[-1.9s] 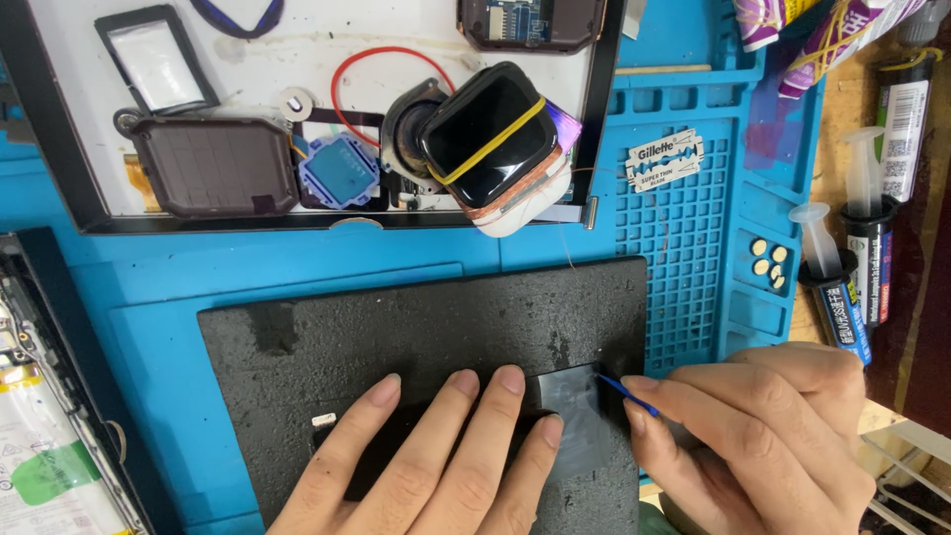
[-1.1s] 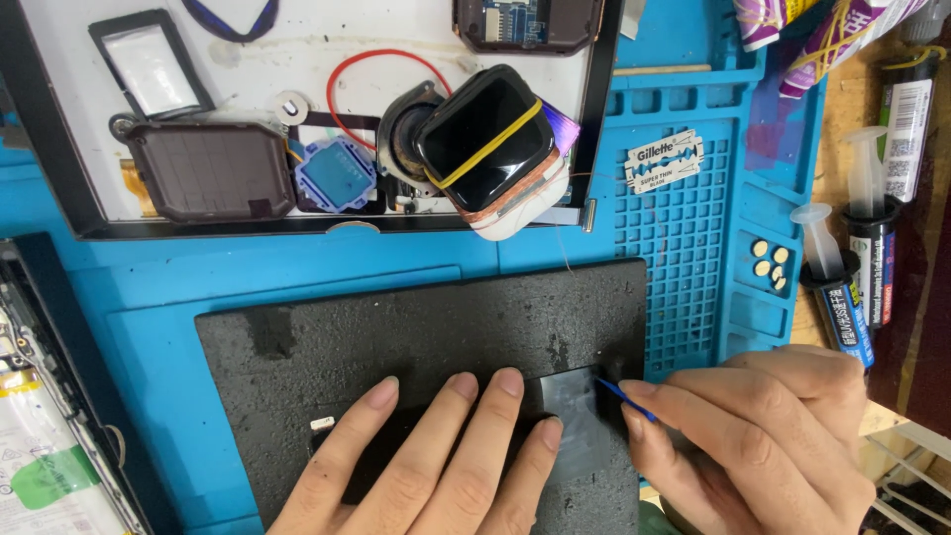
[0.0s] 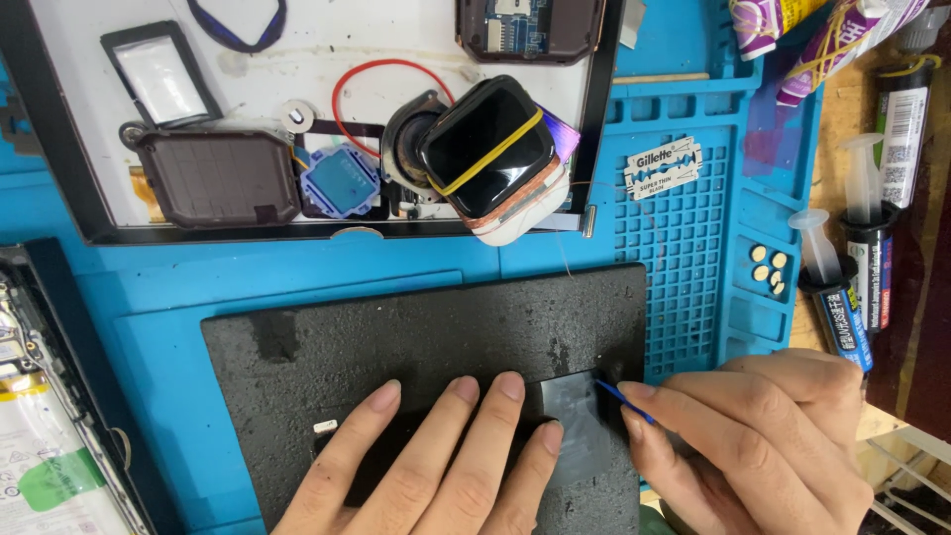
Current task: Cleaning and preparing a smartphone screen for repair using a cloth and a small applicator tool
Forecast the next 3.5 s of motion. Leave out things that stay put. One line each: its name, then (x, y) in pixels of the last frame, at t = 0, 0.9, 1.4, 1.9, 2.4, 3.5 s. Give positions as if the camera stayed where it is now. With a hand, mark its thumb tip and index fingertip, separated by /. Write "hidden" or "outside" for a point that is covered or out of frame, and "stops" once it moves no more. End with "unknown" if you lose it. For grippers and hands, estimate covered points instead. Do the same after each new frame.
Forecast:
small blue applicator stick: (626, 401) outside outside outside outside outside
small white cleaning cloth: hidden (704, 453) (704, 453) (717, 472) (661, 400) (705, 428)
black smartphone screen panel: (464, 446) (472, 531) outside (480, 522) stops
left hand: (531, 466)/(549, 423) outside outside outside outside outside
right hand: (633, 405)/(635, 394) outside outside (737, 526)/(746, 503) (694, 431)/(667, 418) (699, 442)/(710, 455)

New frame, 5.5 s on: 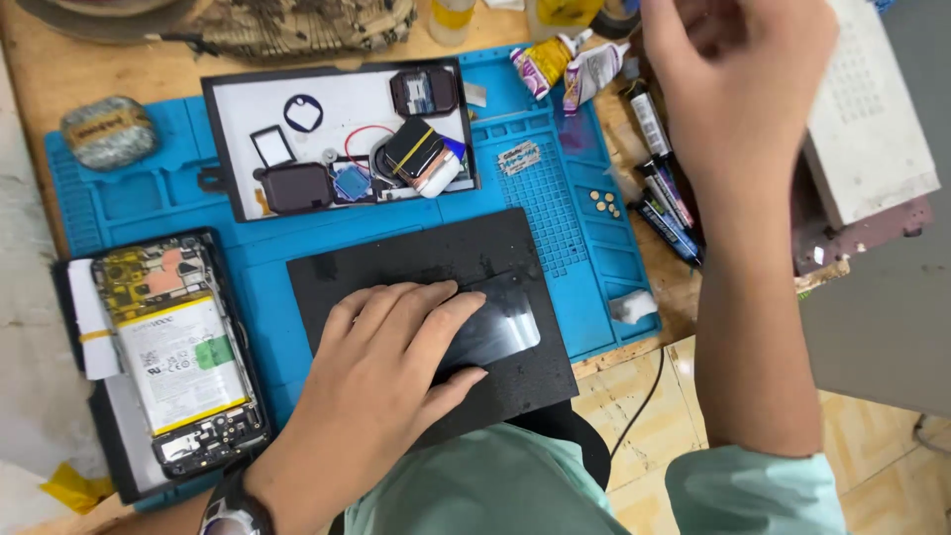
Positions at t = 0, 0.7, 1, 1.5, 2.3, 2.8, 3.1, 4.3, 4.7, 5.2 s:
black smartphone screen panel: (450, 330) (435, 300) (433, 310) stops
left hand: (473, 375)/(473, 307) (449, 300)/(464, 308) (432, 309)/(454, 289) (437, 311)/(451, 330) (437, 313)/(455, 311) (438, 314)/(456, 307) (440, 314)/(456, 310) (446, 318)/(451, 332) (447, 318)/(451, 331) (441, 315)/(454, 318)
right hand: (654, 41)/(644, 51) (533, 268)/(539, 266) (527, 289)/(525, 277) (523, 285)/(524, 278) stops

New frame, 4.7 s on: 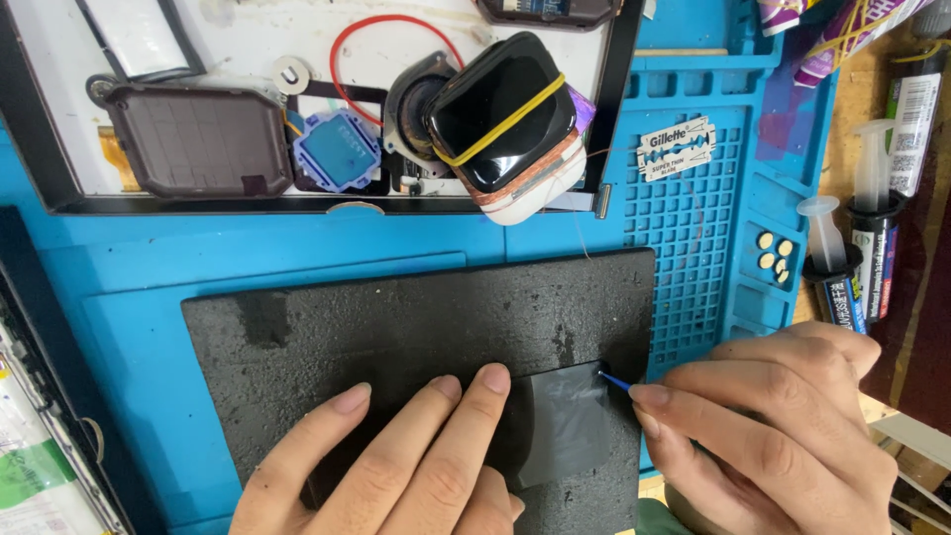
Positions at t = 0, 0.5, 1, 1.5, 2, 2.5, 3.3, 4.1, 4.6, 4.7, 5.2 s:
small blue applicator stick: (617, 382) (616, 382) (672, 392) (695, 263) (695, 263) (695, 263) (695, 263) (695, 263) (709, 255) (710, 257) outside
small white cleaning cloth: hidden hidden hidden (855, 531) (704, 516) (680, 443) (731, 438) (727, 413) (738, 417) stops
black smartphone screen panel: (461, 441) (463, 443) (475, 449) (500, 502) (483, 517) (474, 487) (497, 478) (485, 469) (520, 500) (508, 502) outside
left hand: (493, 472)/(489, 471) (482, 464)/(498, 446) (508, 486)/(487, 494) outside outside (514, 518)/(480, 528) (522, 512)/outside (509, 491)/(523, 455) outside outside outside
right hand: (632, 398)/(637, 404) (635, 395)/(639, 402) (705, 405)/(713, 403) outside/(930, 396) (719, 528)/outside (710, 486)/(672, 460) (737, 456)/(772, 433) (736, 425)/(765, 407) (786, 278)/(799, 263) (771, 293)/(796, 279) unknown

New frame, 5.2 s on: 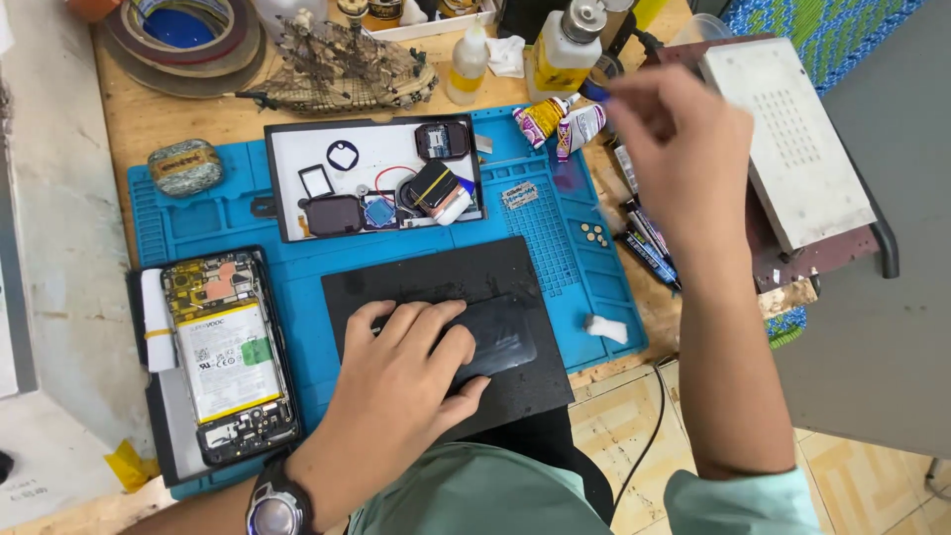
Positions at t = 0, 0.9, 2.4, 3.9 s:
small blue applicator stick: (596, 92) (545, 257) (514, 283) (509, 277)
black smartphone screen panel: (458, 343) (450, 325) (448, 306) (447, 306)
left hand: (477, 377)/(458, 357) (473, 352)/(453, 338) (457, 300)/(460, 328) (456, 300)/(457, 332)
right hand: (611, 109)/(606, 102) (558, 243)/(556, 247) (523, 278)/(523, 286) (521, 280)/(523, 287)

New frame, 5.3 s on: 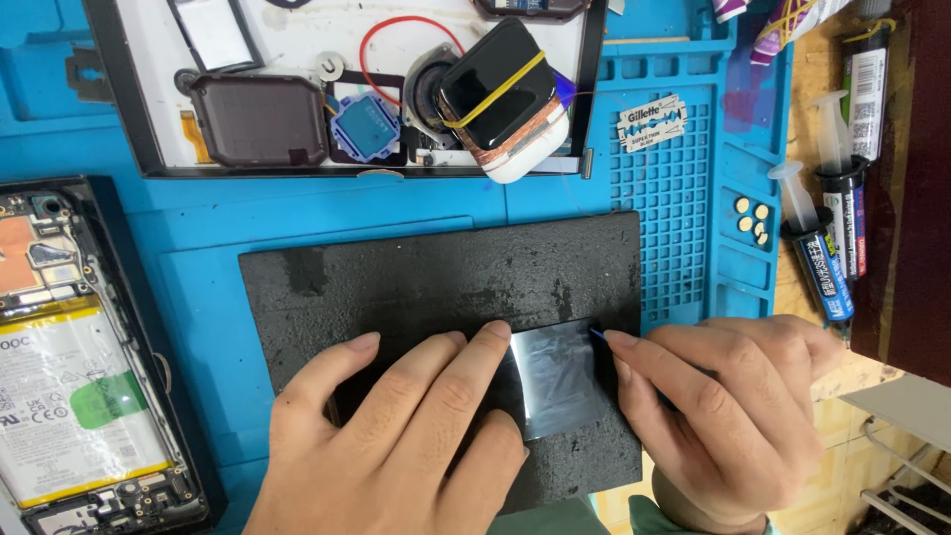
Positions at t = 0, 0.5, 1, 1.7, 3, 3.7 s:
small blue applicator stick: (599, 334) (605, 331) outside outside hidden hidden
small white cleaning cloth: hidden hidden (726, 407) (726, 407) (536, 393) (623, 345)
black smartphone screen panel: (473, 394) (476, 394) (486, 447) (462, 468) (450, 459) (421, 468)
left hand: (500, 402)/(488, 445) (509, 403)/(491, 445) (514, 494)/(483, 488) (497, 509)/(466, 505) (501, 498)/(495, 466) (384, 527)/(395, 458)
right hand: (620, 341)/(616, 344) (626, 340)/(617, 344) (858, 313)/(873, 322) (810, 483)/(833, 423) (592, 493)/(549, 442) (634, 388)/(634, 413)

